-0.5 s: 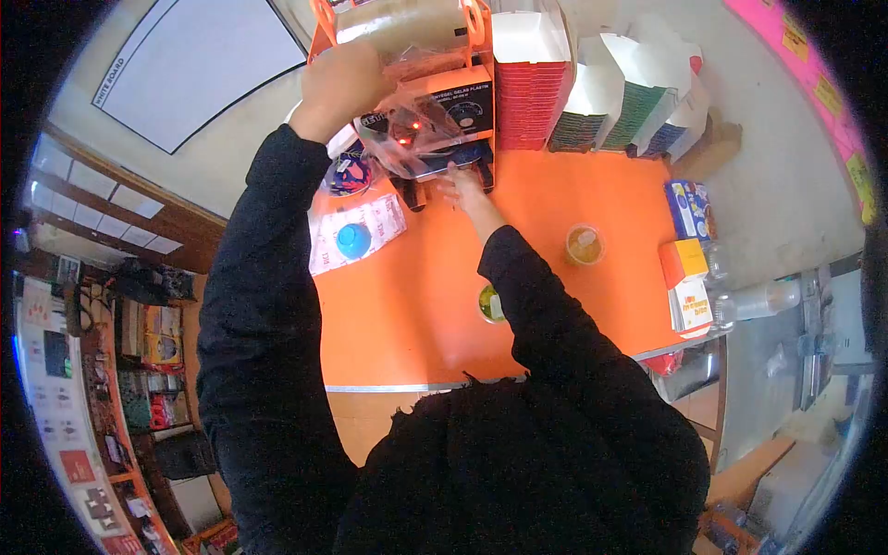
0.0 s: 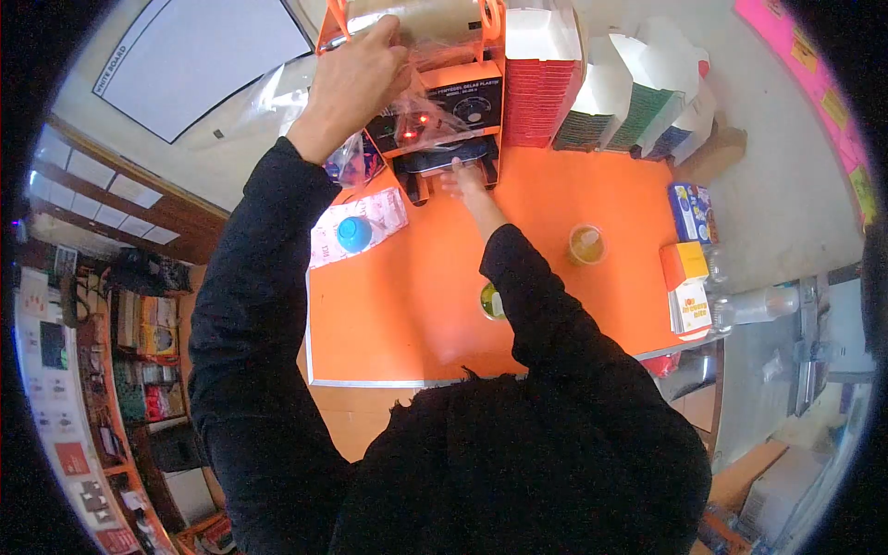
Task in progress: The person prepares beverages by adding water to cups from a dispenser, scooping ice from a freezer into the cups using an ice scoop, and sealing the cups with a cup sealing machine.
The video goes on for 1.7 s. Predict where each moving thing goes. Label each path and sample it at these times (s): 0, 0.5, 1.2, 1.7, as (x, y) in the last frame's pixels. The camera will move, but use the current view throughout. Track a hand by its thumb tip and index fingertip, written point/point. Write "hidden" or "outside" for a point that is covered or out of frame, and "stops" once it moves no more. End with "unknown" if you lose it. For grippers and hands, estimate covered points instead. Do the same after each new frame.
clear plastic sealing film: (422, 111) (425, 107) (421, 140) (457, 175)
metal sliding tray of cup sealer: (447, 158) (446, 161) (464, 192) (475, 202)
left hand: (405, 66)/(396, 62) (403, 49)/(396, 45) (453, 178)/(381, 134) (455, 193)/(429, 172)
right hand: (452, 155)/(447, 165) (454, 161)/(453, 173) (469, 212)/(468, 220) (482, 222)/(473, 233)

